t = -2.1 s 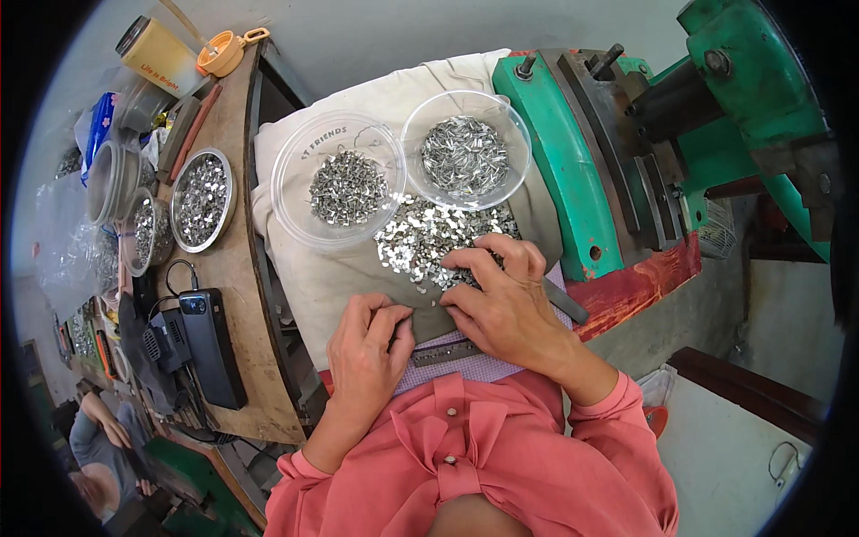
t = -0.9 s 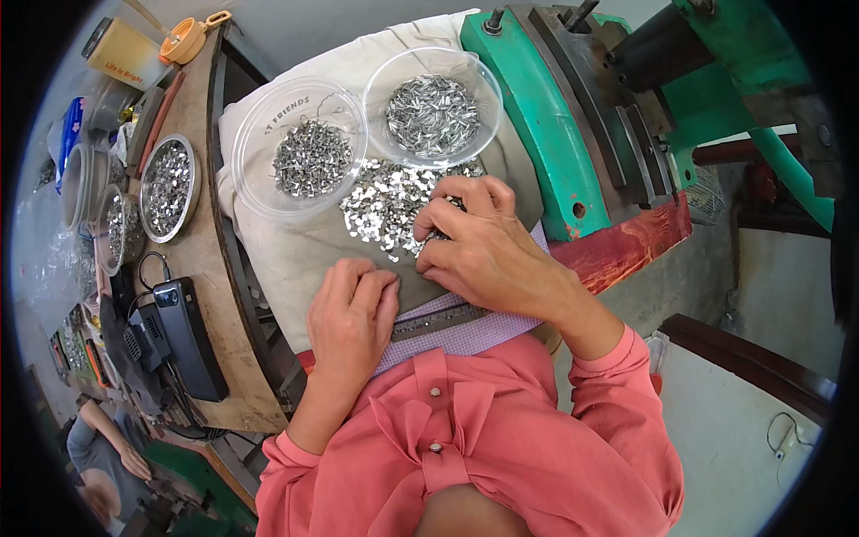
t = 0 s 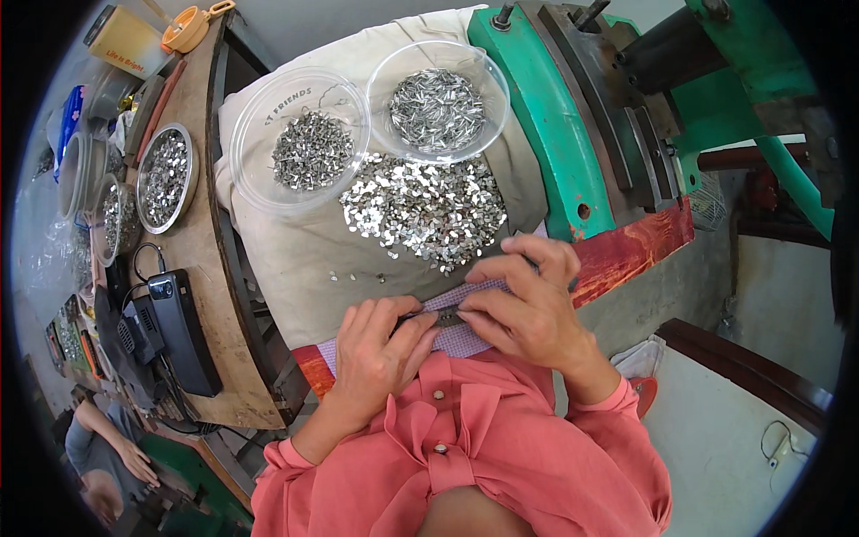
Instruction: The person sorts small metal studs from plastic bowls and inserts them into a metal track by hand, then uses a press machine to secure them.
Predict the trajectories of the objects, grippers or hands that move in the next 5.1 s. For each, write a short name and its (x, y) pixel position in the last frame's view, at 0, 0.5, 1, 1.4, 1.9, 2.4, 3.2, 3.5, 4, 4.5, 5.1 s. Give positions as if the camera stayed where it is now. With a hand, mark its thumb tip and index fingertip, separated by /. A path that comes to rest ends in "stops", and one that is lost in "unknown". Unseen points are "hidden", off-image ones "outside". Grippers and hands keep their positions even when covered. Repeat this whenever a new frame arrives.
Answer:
dark slotted metal track: (443, 317) (442, 320) (429, 323) (429, 323) (429, 323) (429, 323) (429, 323) (429, 323) (424, 325) (424, 324) (455, 315)
left hand: (427, 333)/(426, 319) (430, 333)/(422, 322) (373, 307)/(363, 293) (388, 291)/(391, 256) (388, 278)/(385, 258) (392, 274)/(386, 264) (389, 284)/(387, 275) (386, 289)/(380, 280) (383, 305)/(379, 298) (395, 310)/(392, 303) (437, 327)/(435, 317)
right hand: (468, 316)/(475, 311) (439, 276)/(442, 269) (420, 270)/(426, 266) (461, 286)/(454, 277) (448, 284)/(450, 275) (434, 284)/(434, 279) (482, 322)/(483, 316) (473, 325)/(471, 319) (459, 331)/(456, 325) (454, 325)/(456, 319) (444, 277)/(451, 271)

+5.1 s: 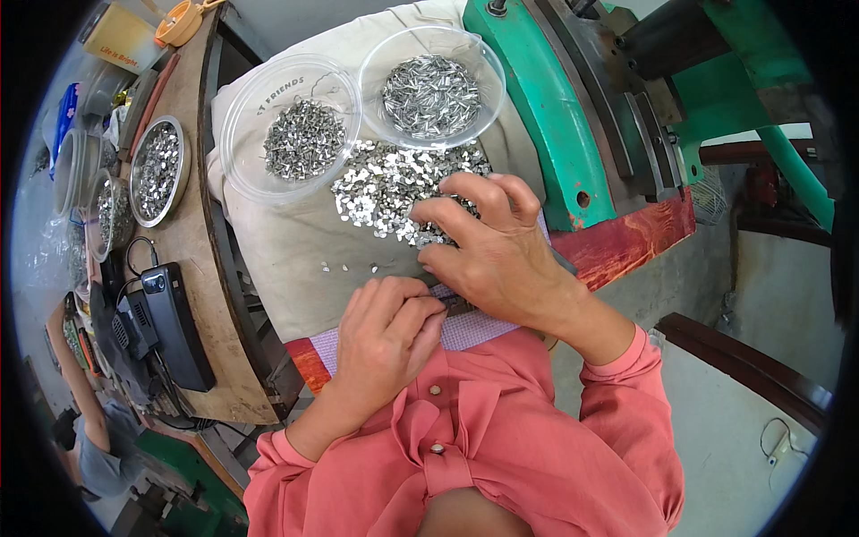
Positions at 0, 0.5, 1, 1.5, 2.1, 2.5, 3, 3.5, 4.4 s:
dark slotted metal track: (451, 306) (467, 303) (459, 304) (437, 309) (449, 308) (421, 286) stops
left hand: (433, 318)/(431, 307) (450, 316)/(450, 306) (447, 326)/(442, 305) (420, 334)/(412, 309) (431, 331)/(419, 305) (397, 311)/(389, 286) (373, 318)/(352, 292) (361, 317)/(348, 295) (392, 312)/(386, 290)
right hand: (440, 267)/(446, 260) (484, 287)/(486, 280) (487, 311)/(484, 302) (466, 320)/(461, 314) (486, 311)/(483, 289) (463, 291)/(458, 271) (464, 129)/(462, 113) (423, 113)/(413, 107) (423, 110)/(422, 107)

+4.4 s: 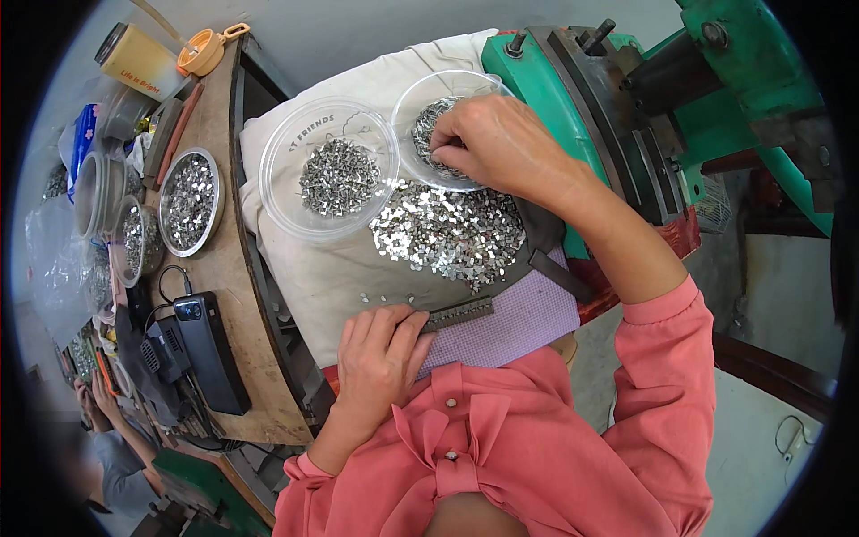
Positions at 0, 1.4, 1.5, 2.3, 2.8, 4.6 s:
dark slotted metal track: (454, 315) (430, 329) stops
bunch of thin metal pins: (438, 156) (486, 104) (487, 104) (487, 108) (477, 100) hidden
left hand: (424, 338)/(420, 318) (472, 113)/(467, 100) (472, 112)/(467, 100) (479, 103)/(475, 104) (477, 108)/(470, 108) (370, 351)/(359, 331)
right hand: (449, 150)/(447, 146) (486, 94)/(474, 101) (487, 93)/(474, 100) (488, 94)/(473, 99) (480, 101)/(474, 102) (450, 302)/(452, 295)

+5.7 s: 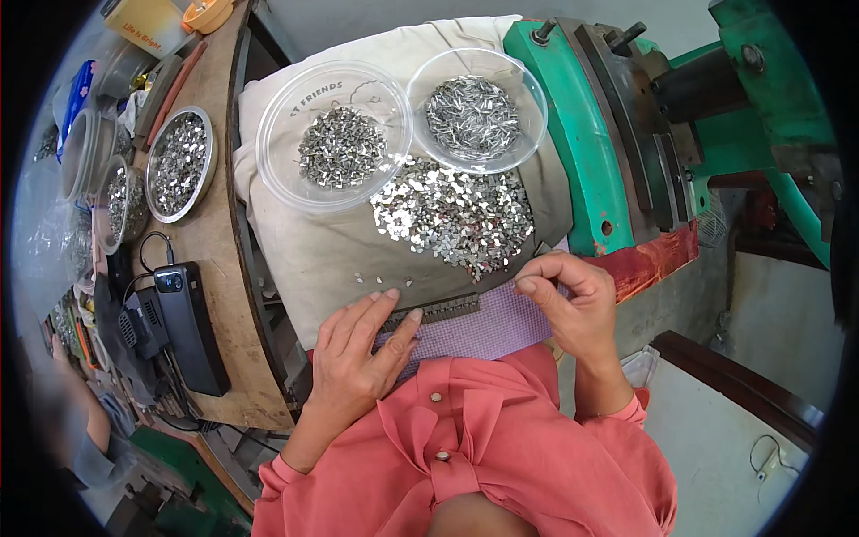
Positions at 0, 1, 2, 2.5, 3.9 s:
dark slotted metal track: (435, 311) (433, 313) (400, 318) (384, 321) (390, 319)
left hand: (406, 342)/(417, 314) (391, 342)/(387, 309) (394, 337)/(376, 323) (398, 337)/(379, 324) (394, 336)/(380, 314)
right hand: (516, 281)/(517, 278) (502, 298)/(508, 288) (412, 309)/(415, 300) (400, 316)/(405, 304) (418, 312)/(420, 300)

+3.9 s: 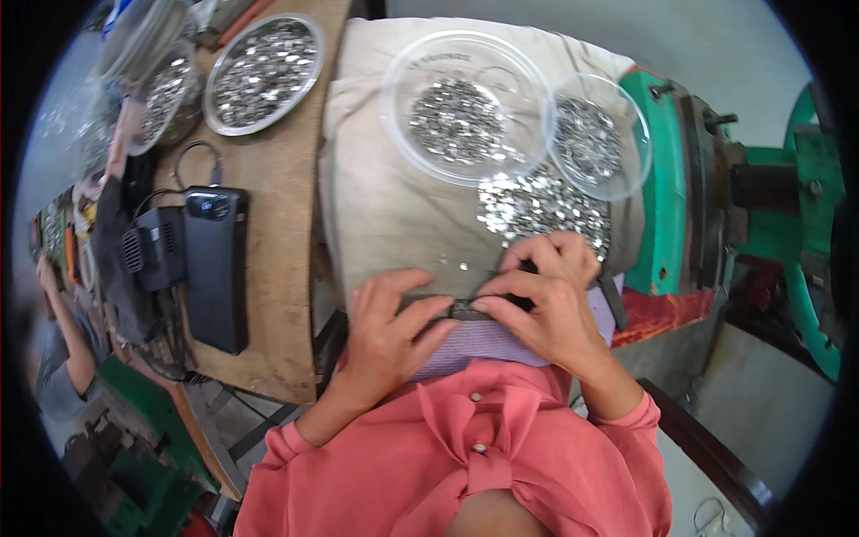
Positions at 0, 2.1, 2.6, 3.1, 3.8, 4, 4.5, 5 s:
dark slotted metal track: (470, 310) (486, 311) (486, 311) (490, 311) (485, 311) (471, 311) (465, 311) (493, 312)
right hand: (482, 308)/(487, 297) (502, 309)/(509, 296) (504, 310)/(509, 298) (516, 311)/(520, 300) (505, 309)/(505, 296) (484, 311)/(490, 293) (472, 310)/(479, 296) (527, 299)/(533, 289)

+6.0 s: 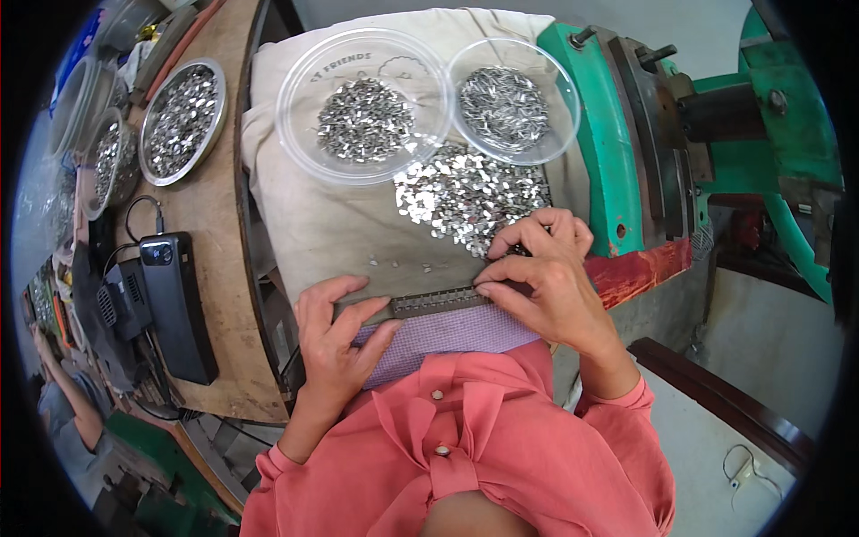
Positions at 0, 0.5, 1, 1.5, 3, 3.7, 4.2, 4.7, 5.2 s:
left hand: (392, 326)/(378, 302) (401, 337)/(390, 317) (398, 334)/(390, 311) (398, 328)/(388, 303) (393, 332)/(383, 312) (392, 335)/(385, 314) (388, 332)/(377, 309) (390, 326)/(379, 304) (397, 325)/(386, 302)
right hand: (489, 293)/(489, 283) (448, 292)/(443, 283) (435, 277)/(441, 272) (441, 290)/(444, 281) (502, 115)/(510, 108) (524, 257)/(517, 252) (495, 283)/(490, 275) (489, 291)/(487, 279) (459, 310)/(457, 300)

